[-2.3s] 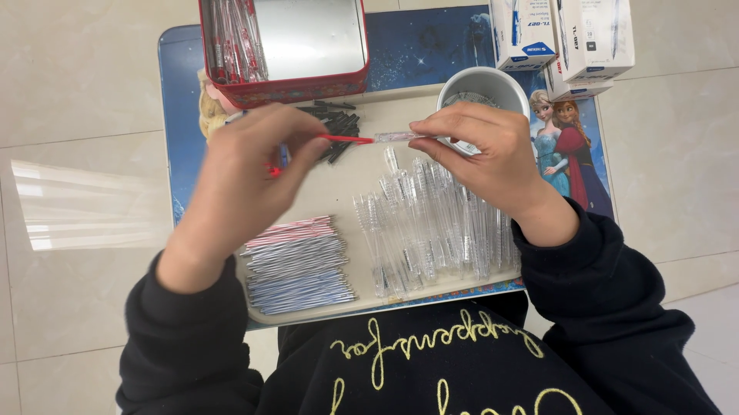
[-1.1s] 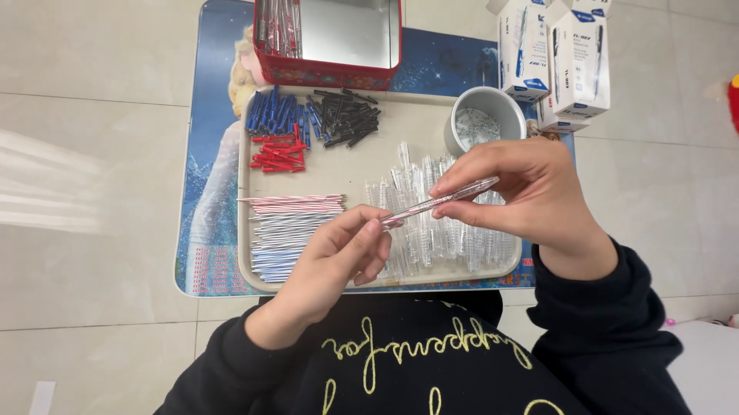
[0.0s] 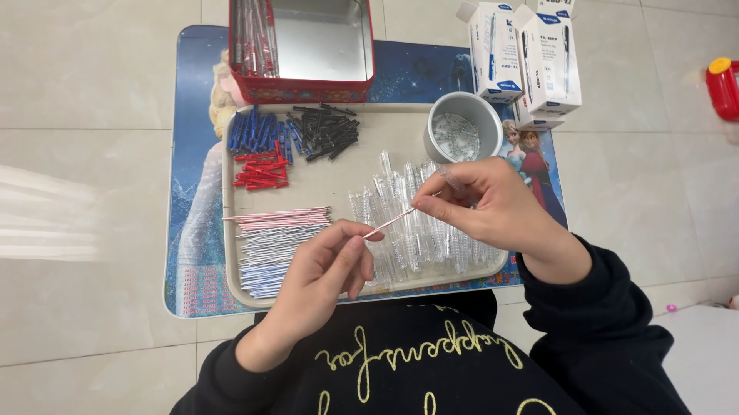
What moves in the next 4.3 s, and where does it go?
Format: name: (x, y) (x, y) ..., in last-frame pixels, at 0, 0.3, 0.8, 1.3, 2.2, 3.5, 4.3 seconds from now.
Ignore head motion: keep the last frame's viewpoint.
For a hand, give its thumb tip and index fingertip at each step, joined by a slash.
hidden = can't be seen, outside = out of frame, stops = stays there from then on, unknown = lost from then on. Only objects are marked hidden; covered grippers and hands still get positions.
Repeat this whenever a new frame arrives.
clear pen barrel: (445, 184) (535, 126) (537, 124) (449, 183) hidden hidden hidden
red-striped ink refill: (398, 218) (351, 218) (270, 204) (278, 201) (287, 204) stops
left hand: (359, 240)/(381, 244) (333, 232)/(352, 232) (227, 218)/(240, 213) (246, 200)/(256, 194) (220, 213)/(260, 198) (341, 35)/(349, 42) (372, 136)/(376, 123)
right hand: (417, 205)/(416, 204) (486, 131)/(481, 136) (529, 107)/(504, 112) (465, 185)/(460, 176) (391, 220)/(386, 234) (451, 73)/(463, 36) (431, 135)/(429, 124)

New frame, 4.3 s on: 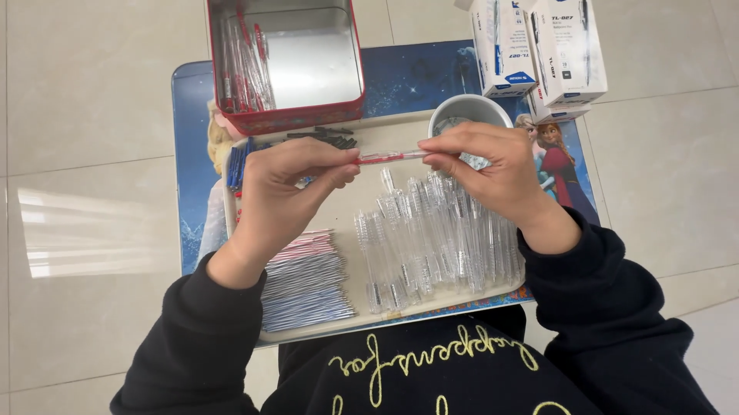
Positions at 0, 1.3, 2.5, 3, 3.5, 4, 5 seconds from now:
clear pen barrel: (416, 154) (422, 143) (405, 231) (480, 183) (464, 202) (499, 172) hidden
red pen clicker: (375, 159) (336, 144) hidden hidden hidden hidden hidden
red-striped ink refill: hidden hidden (385, 238) (339, 275) (359, 258) (265, 229) hidden
left hand: (355, 170)/(357, 156) (309, 133)/(315, 137) (344, 265)/(361, 245) (310, 290)/(333, 291) (330, 279)/(350, 271) (247, 242)/(257, 232) (263, 170)/(262, 160)
right hand: (423, 157)/(418, 146) (427, 147)/(423, 140) (393, 250)/(384, 230) (502, 169)/(496, 169) (445, 207)/(440, 222) (481, 155)/(467, 168) (415, 176)/(430, 172)

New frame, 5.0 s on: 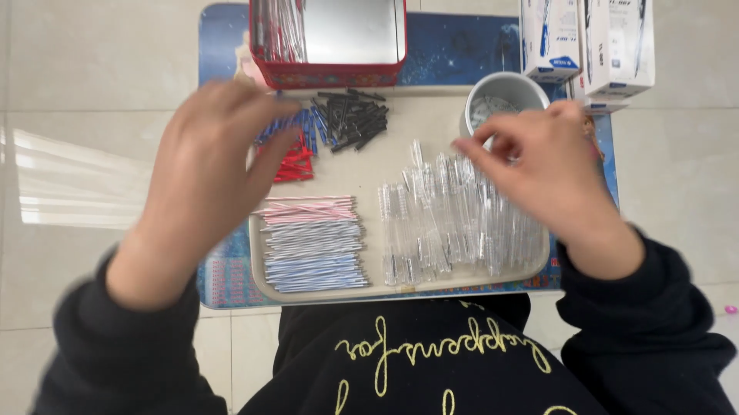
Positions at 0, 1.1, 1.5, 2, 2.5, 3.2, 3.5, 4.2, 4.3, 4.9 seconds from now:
clear pen barrel: hidden (424, 29) (413, 113) (443, 103) (446, 116) (457, 101) (459, 105) (442, 135) (439, 145) (438, 164)
red pen clicker: hidden hidden (406, 120) (405, 108) (410, 119) (376, 97) (370, 91) hidden hidden hidden
red-striped ink refill: hidden hidden hidden hidden hidden (448, 103) (421, 104) (409, 139) (401, 151) (367, 188)
left hand: (297, 122)/(297, 112) (388, 4)/(395, 24) (403, 118)/(397, 100) (381, 116)/(385, 92) (385, 121)/(392, 109) (347, 94)/(351, 88) (339, 92)/(345, 85) (272, 152)/(278, 148) (285, 153)/(290, 146) (315, 212)/(329, 208)
right hand: (450, 150)/(464, 149) (461, 83)/(485, 26) (417, 124)/(407, 110) (434, 115)/(424, 99) (432, 124)/(423, 113) (442, 106)/(430, 96) (439, 116)/(426, 100) (423, 153)/(413, 135) (416, 165)/(405, 149) (430, 178)/(414, 157)

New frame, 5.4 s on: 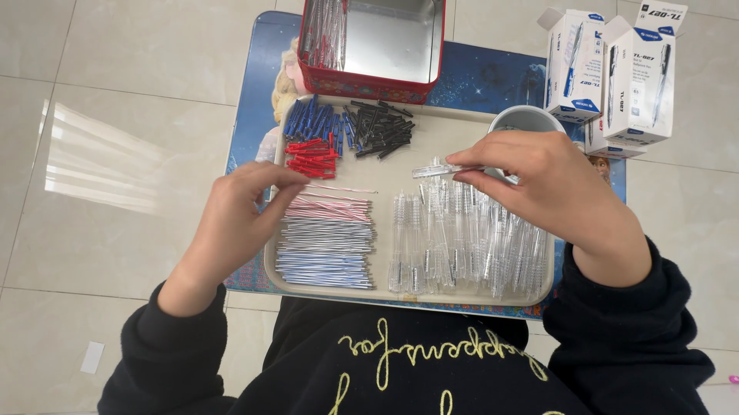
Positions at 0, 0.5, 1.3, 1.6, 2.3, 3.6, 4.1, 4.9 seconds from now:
clear pen barrel: (476, 168) (444, 187) hidden hidden hidden hidden hidden hidden
clear pen barrel: hidden hidden hidden hidden hidden (483, 123) (485, 131) (509, 128)
red pen clicker: hidden hidden hidden hidden hidden (446, 121) (439, 125) (376, 118)
left hand: (300, 190)/(310, 186) (308, 195)/(314, 188) (326, 194)/(340, 197) (326, 146)/(336, 153) (377, 21)/outside (422, 127)/(423, 113) (420, 120)/(414, 132) (352, 123)/(353, 122)
right hand: (460, 183)/(447, 163) (445, 214)/(429, 220) (438, 231)/(421, 229) (503, 176)/(497, 161) (542, 141)/(548, 125) (471, 134)/(472, 111) (473, 135)/(471, 122) (488, 136)/(483, 121)

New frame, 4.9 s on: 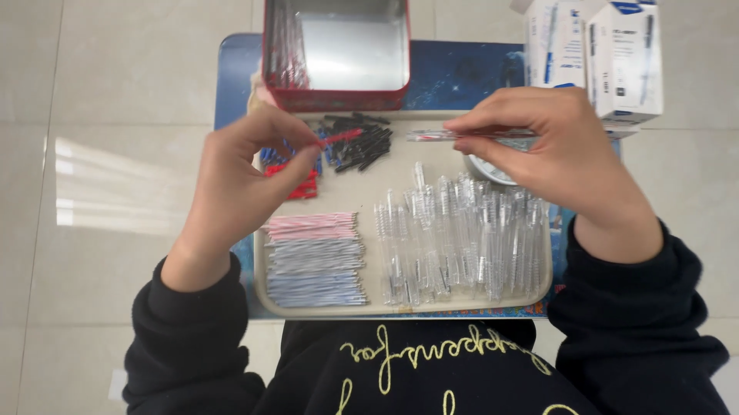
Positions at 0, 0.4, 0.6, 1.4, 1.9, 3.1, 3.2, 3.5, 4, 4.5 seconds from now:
clear pen barrel: (473, 134) (469, 141) (462, 153) (512, 194) (518, 163) hidden hidden hidden hidden hidden
red pen clicker: (337, 138) (283, 169) hidden hidden hidden hidden hidden hidden hidden hidden
red-striped ink refill: (464, 135) (462, 140) (448, 152) (370, 213) (344, 192) (315, 206) stops
left hand: (313, 146)/(314, 145) (287, 168)/(294, 166) (307, 165)/(327, 157) (344, 225)/(357, 238) (326, 207)/(339, 197) (290, 214)/(296, 207) (288, 203)/(294, 193) (321, 66)/(303, 57) (291, 75)/(300, 74) (297, 48)/(290, 37)
right hand: (454, 144)/(446, 130) (454, 150)/(444, 138) (436, 171)/(425, 154) (477, 225)/(466, 181) (503, 169)/(500, 169) (446, 264)/(409, 263) (444, 257)/(415, 250) (503, 136)/(498, 126) (529, 101)/(532, 93) (500, 121)/(500, 109)

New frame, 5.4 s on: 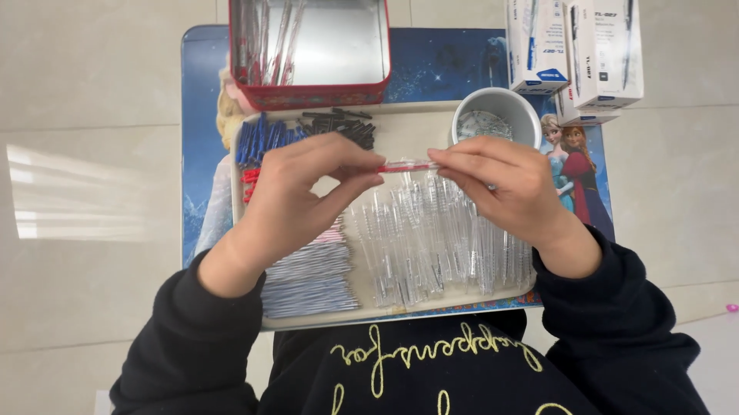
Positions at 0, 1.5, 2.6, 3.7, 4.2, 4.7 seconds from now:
clear pen barrel: (436, 165) (450, 158) (417, 233) (421, 259) (532, 106) (572, 71)
red pen clicker: (398, 168) (363, 139) hidden hidden hidden hidden
red-striped ink refill: hidden (436, 155) (394, 245) (405, 262) (362, 238) (365, 242)
left hand: (383, 181)/(381, 167) (338, 130)/(343, 127) (346, 263)/(366, 230) (378, 276)/(384, 276) (347, 251)/(354, 256) (349, 255)/(356, 256)
right hand: (438, 169)/(432, 152) (443, 160)/(440, 151) (418, 227)/(414, 231) (427, 263)/(418, 260) (531, 136)/(515, 145) (548, 119)/(539, 132)

